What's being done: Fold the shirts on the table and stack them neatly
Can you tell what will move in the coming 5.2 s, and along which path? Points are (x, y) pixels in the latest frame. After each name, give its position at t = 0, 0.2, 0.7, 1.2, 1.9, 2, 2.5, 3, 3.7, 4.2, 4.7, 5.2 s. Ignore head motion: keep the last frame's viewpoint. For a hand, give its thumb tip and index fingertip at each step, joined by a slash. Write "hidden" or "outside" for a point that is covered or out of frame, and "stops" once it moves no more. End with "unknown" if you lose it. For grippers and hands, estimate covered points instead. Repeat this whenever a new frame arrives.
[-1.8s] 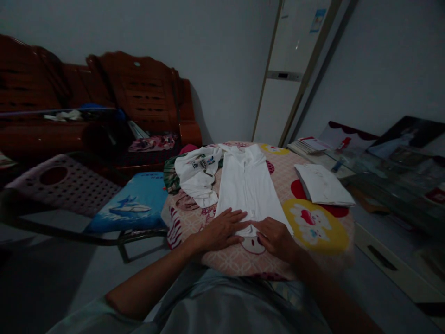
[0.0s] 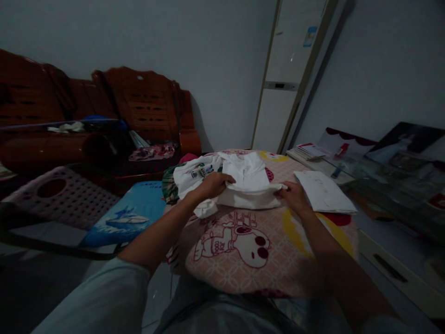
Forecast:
plain white T-shirt: (248, 183) (246, 179) (245, 178) (259, 199) (262, 215) stops
left hand: (222, 184)/(234, 183) (224, 172)/(230, 161) (233, 197)/(239, 193) (239, 225)/(251, 229) (248, 189)/(251, 189) (249, 190)/(251, 190) (250, 189)/(251, 189) (249, 190)/(251, 190) (249, 190)/(251, 191) (249, 191)/(251, 190) (242, 182)/(247, 180) (232, 176)/(230, 174)
right hand: (277, 189)/(274, 188) (275, 180)/(272, 171) (272, 197)/(265, 195) (298, 230)/(290, 229) (276, 187)/(272, 187) (273, 182)/(268, 180) (264, 188)/(256, 186) (279, 182)/(273, 181) (290, 180)/(288, 179) (291, 171)/(293, 169) (255, 190)/(252, 191) (255, 189)/(253, 188)

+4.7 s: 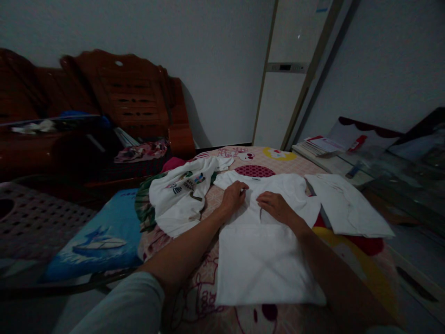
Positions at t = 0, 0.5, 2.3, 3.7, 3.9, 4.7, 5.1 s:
left hand: (242, 193)/(247, 189) (230, 183)/(228, 179) unknown
right hand: (258, 203)/(254, 204) (258, 202)/(254, 200) (263, 196)/(262, 191) (270, 196)/(268, 194) (271, 196)/(269, 194) (269, 195)/(267, 188) (282, 187)/(278, 181)

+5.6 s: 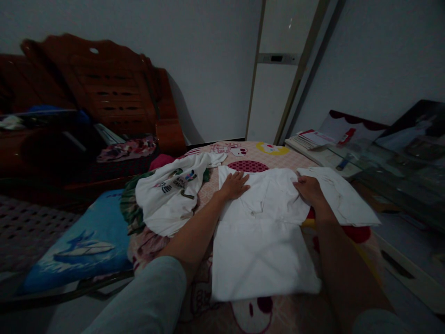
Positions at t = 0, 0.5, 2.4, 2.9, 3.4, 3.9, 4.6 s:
left hand: (248, 187)/(248, 177) (273, 177)/(273, 170) unknown
right hand: (294, 183)/(296, 187) (279, 177)/(276, 171) (284, 182)/(280, 179) (278, 187)/(272, 182) (277, 188)/(271, 183) (276, 189)/(272, 184) (265, 194)/(266, 188)

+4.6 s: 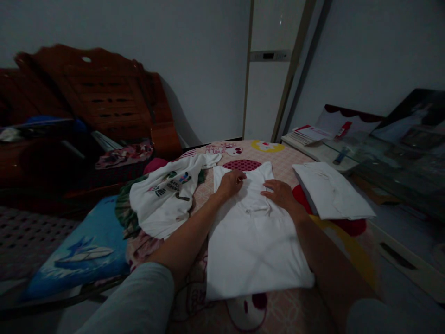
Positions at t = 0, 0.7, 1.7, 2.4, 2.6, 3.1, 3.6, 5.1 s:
plain white T-shirt: (254, 229) (254, 228) (254, 228) (254, 228) (253, 228) (253, 223) (252, 224) (249, 194)
left hand: (238, 185)/(244, 180) (256, 210)/(263, 203) (250, 208)/(253, 212) (244, 207)/(241, 209) (246, 213)/(243, 215) (241, 226)/(238, 216) (232, 221)/(236, 216) (237, 194)/(239, 181)
right hand: (261, 192)/(262, 186) (262, 192)/(261, 187) (260, 204)/(260, 187) (264, 203)/(261, 189) (267, 199)/(262, 190) (273, 223)/(271, 216) (280, 218)/(282, 219) (266, 194)/(262, 190)

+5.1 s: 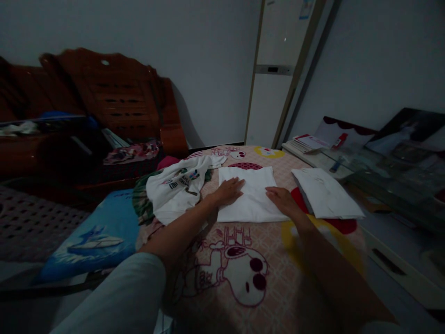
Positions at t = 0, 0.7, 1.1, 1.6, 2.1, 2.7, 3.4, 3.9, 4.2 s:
plain white T-shirt: (251, 195) (251, 196) (252, 196) (251, 196) (251, 195) (252, 196) (250, 194) (248, 196) (251, 215)
left hand: (240, 194)/(242, 182) (225, 213)/(225, 200) (230, 221)/(233, 202) (233, 216)/(235, 199) (230, 213)/(232, 200) (230, 219)/(238, 207) (237, 222)/(245, 213) (225, 222)/(238, 214) (230, 222)/(233, 221)
right hand: (267, 195)/(263, 191) (288, 212)/(286, 203) (287, 213)/(285, 203) (289, 212)/(286, 201) (286, 212)/(284, 206) (287, 210)/(282, 204) (270, 218)/(264, 216) (283, 218)/(271, 214) (280, 223)/(278, 227)

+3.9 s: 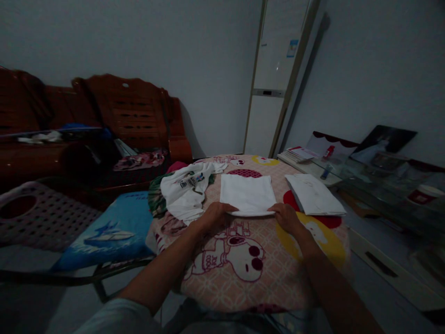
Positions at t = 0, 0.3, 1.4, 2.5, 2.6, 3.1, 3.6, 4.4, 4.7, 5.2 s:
plain white T-shirt: (247, 195) (249, 210) (249, 213) (251, 218) (250, 219) (248, 219) (251, 221) stops
left hand: (227, 217)/(238, 211) (231, 213)/(234, 215) (229, 182)/(229, 180) unknown
right hand: (277, 214)/(267, 212) (274, 216)/(273, 221) (269, 185)/(270, 184) (284, 216)/(281, 215) (286, 216)/(282, 217) (258, 217)/(251, 213) (261, 215)/(255, 212) (257, 210)/(257, 195) (252, 216)/(253, 202) (252, 218)/(253, 203)

